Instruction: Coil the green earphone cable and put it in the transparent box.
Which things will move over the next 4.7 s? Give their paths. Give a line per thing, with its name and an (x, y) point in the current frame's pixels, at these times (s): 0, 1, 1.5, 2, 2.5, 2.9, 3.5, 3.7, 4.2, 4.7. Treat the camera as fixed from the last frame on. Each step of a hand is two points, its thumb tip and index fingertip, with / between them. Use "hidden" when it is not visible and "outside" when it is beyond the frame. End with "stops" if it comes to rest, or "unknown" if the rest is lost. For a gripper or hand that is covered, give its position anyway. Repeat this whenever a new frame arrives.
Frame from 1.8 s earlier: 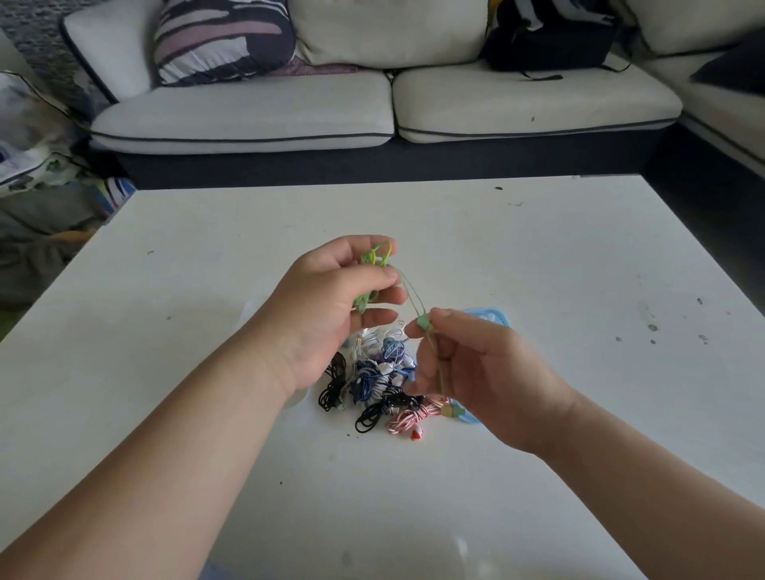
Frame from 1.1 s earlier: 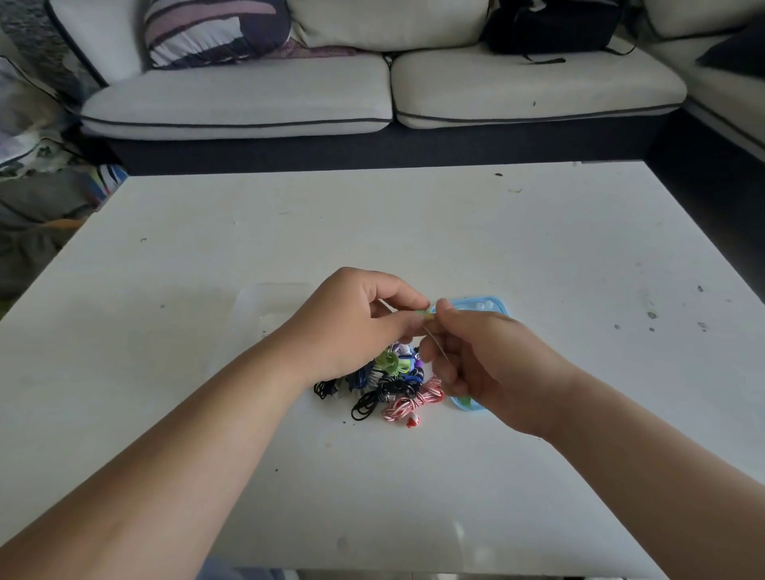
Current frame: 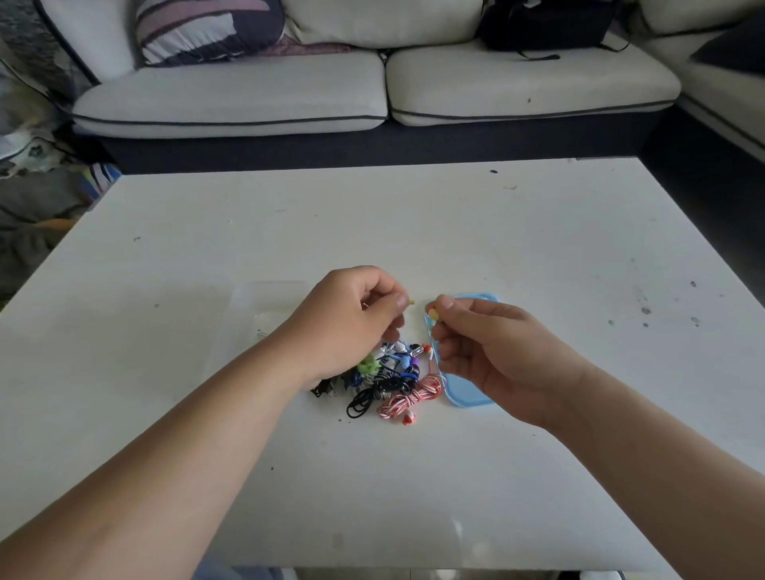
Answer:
green earphones: (373, 361) (411, 360) (408, 364) (399, 363) (405, 349) (406, 350) (402, 345) (409, 349) (413, 353) (407, 362)
green ear tip: hidden (473, 365) (473, 364) (463, 331) (450, 288) (446, 283) (440, 279) (449, 283) (457, 294) (451, 304)
green ear tip: hidden (475, 365) (475, 365) (475, 365) (475, 365) (475, 365) (475, 365) (475, 365) (475, 365) (471, 346)
left hand: (398, 296)/(404, 305) (437, 304)/(444, 297) (432, 317)/(438, 311) (426, 308)/(433, 298) (430, 291)/(435, 283) (428, 286)/(433, 278) (423, 282)/(430, 276) (429, 287)/(441, 280) (438, 297)/(446, 290) (436, 308)/(441, 300)
right hand: (438, 303)/(427, 319) (504, 316)/(496, 318) (500, 363)/(499, 372) (466, 327)/(466, 336) (457, 298)/(437, 303) (454, 297)/(441, 297) (453, 287)/(439, 295) (459, 289)/(439, 298) (469, 298)/(464, 311) (488, 360)/(493, 376)

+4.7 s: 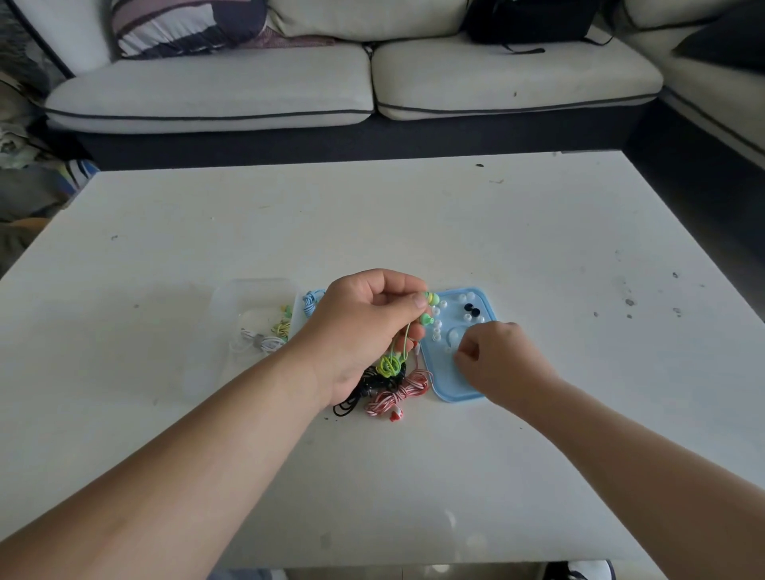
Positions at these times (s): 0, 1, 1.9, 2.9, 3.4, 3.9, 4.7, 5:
green earphones: (392, 359) (400, 346) (394, 339) (397, 335) (399, 343) (401, 346) (395, 342) (395, 341)
green ear tip: (435, 299) (429, 273) (420, 266) (426, 261) (428, 265) (428, 271) (421, 267) (416, 264)
green ear tip: (456, 341) (444, 296) (435, 287) (437, 279) (440, 292) (441, 297) (437, 291) (434, 289)
left hand: (420, 303)/(425, 295) (427, 302)/(422, 272) (418, 293)/(411, 265) (420, 284)/(413, 252) (425, 294)/(425, 254) (425, 300)/(425, 261) (421, 296)/(419, 262) (420, 294)/(414, 259)
right hand: (475, 354)/(479, 370) (444, 309)/(447, 298) (443, 302)/(437, 292) (451, 285)/(431, 281) (451, 302)/(446, 304) (451, 304)/(437, 303) (448, 295)/(428, 295) (447, 294)/(432, 297)

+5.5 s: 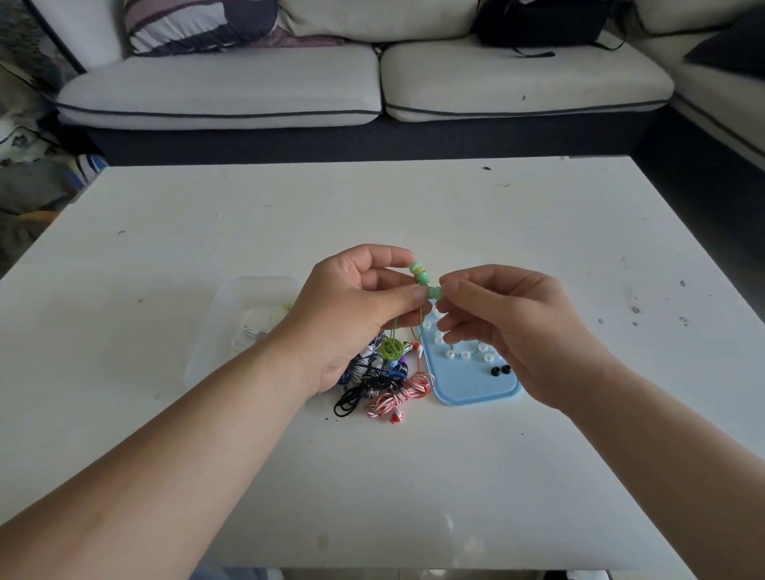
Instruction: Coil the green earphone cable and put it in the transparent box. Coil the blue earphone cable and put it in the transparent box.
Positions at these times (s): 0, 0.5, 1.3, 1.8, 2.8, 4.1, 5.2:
green earphones: (393, 343) (372, 310) (248, 359) (244, 362) (236, 368) stops
blue-grey earphones: hidden hidden hidden (389, 332) (389, 332) (419, 279) (428, 332)
green ear tip: (416, 268) (374, 256) (265, 376) hidden hidden hidden hidden
green ear tip: (435, 292) (375, 273) (257, 378) hidden hidden hidden hidden
left hand: (421, 295)/(414, 262) (359, 273)/(355, 241) (248, 370)/(252, 349) (298, 322)/(313, 315) (354, 336)/(374, 330) (379, 259)/(412, 284) (413, 259)/(425, 285)
right hand: (452, 291)/(445, 292) (362, 348)/(369, 337) (307, 325)/(293, 312) (391, 319)/(364, 302) (413, 327)/(402, 320) (422, 279)/(423, 271) (422, 286)/(421, 280)

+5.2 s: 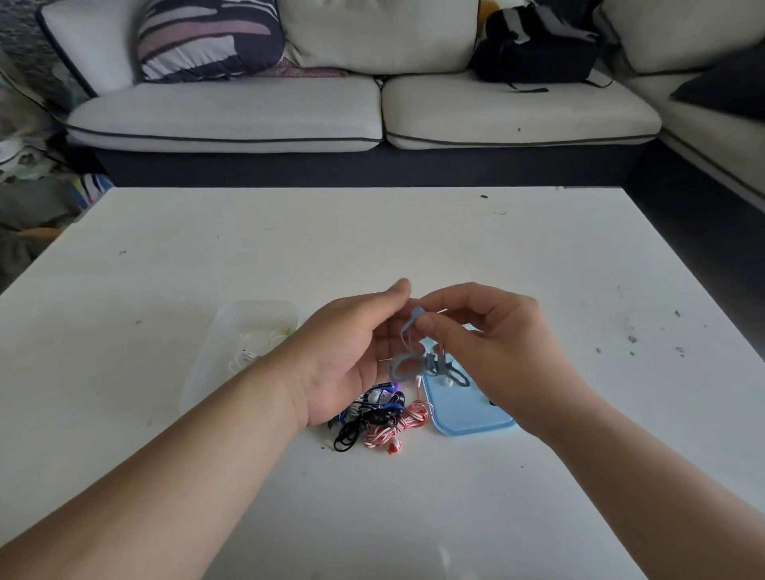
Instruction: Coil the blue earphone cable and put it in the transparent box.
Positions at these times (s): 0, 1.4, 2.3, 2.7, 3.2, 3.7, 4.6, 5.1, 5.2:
blue-grey earphones: (427, 360) (414, 361) (415, 360) (420, 373) (396, 401) (391, 402) (400, 379) (404, 366) (404, 363)
left hand: (413, 289)/(425, 316) (403, 310)/(403, 301) (405, 309)/(413, 300) (424, 311)/(432, 303) (433, 341)/(442, 332) (422, 343)/(431, 339) (425, 319)/(435, 312) (419, 311)/(426, 304) (419, 308)/(423, 302)
right hand: (422, 317)/(421, 312) (435, 318)/(428, 310) (435, 336)/(433, 332) (438, 335)/(433, 338) (481, 375)/(481, 387) (475, 376)/(461, 379) (447, 329)/(440, 329) (447, 329)/(432, 323) (444, 327)/(432, 322)

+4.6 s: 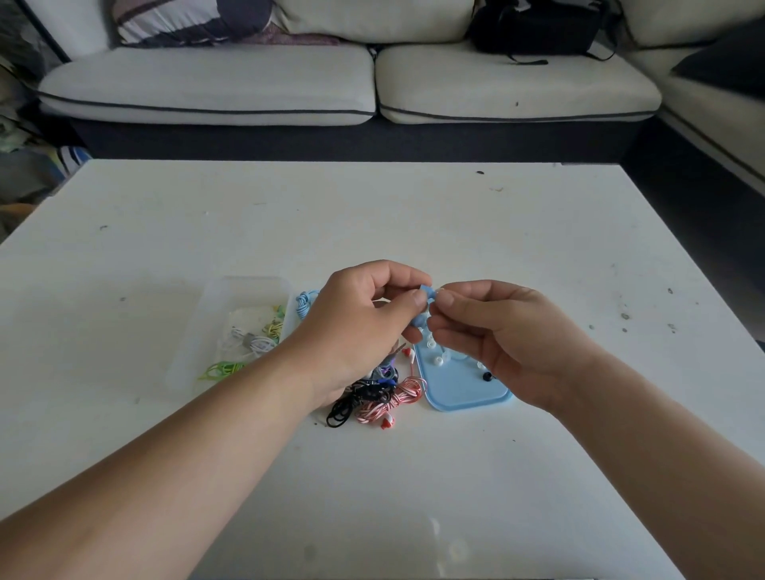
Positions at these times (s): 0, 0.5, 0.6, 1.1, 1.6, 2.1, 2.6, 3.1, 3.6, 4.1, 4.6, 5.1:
blue-grey earphones: (393, 355) (396, 342) (397, 339) (395, 350) (396, 346) (399, 346) (398, 347) (395, 348) (395, 351) stops
white ear tip: (435, 295) (429, 287) (425, 284) (434, 280) (433, 279) (425, 279) (426, 277) (430, 277) (433, 276) (432, 285) (429, 281) (424, 284)
left hand: (419, 293)/(429, 285) (413, 284)/(421, 277) (413, 281)/(418, 275) (414, 281)/(426, 273) (414, 281)/(426, 274) (412, 278)/(420, 270) (412, 277)/(418, 270) (415, 279)/(423, 271) (418, 280)/(430, 275) (421, 286)/(430, 282) (412, 283)/(426, 279) (415, 302)/(416, 279)
right hand: (442, 303)/(434, 303) (442, 302)/(427, 297) (439, 300)/(427, 295) (435, 292)/(426, 296) (439, 290)/(432, 290) (431, 286)/(419, 297) (438, 283)/(426, 291) (438, 284)/(426, 290) (440, 285)/(420, 288) (442, 290)/(423, 294) (446, 289)/(424, 292) (442, 310)/(446, 325)

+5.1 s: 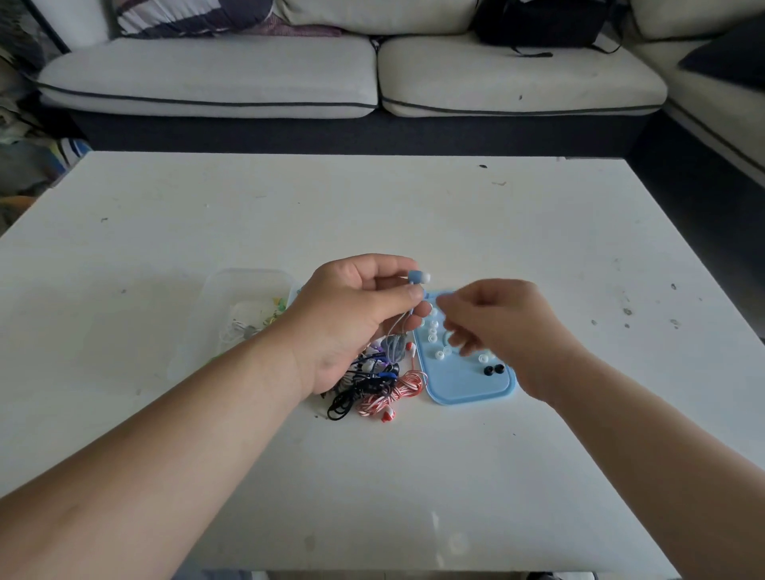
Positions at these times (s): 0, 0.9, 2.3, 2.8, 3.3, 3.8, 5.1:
blue-grey earphones: (391, 346) (378, 333) (375, 303) (379, 304) (380, 305) (381, 303) (368, 325)
white ear tip: (426, 277) (399, 269) (403, 232) (403, 232) (407, 236) (402, 232) (395, 270)
white ear tip: hidden (409, 286) (405, 246) (410, 248) (412, 250) (414, 249) (368, 430)
left hand: (416, 296)/(418, 273) (393, 288)/(385, 258) (389, 250)/(385, 220) (393, 254)/(393, 223) (397, 257)/(395, 229) (397, 254)/(394, 229) (381, 284)/(379, 267)
right hand: (443, 304)/(448, 319) (419, 291)/(418, 283) (414, 259)/(403, 252) (425, 254)/(405, 255) (423, 258)/(405, 261) (429, 258)/(404, 255) (430, 291)/(423, 285)

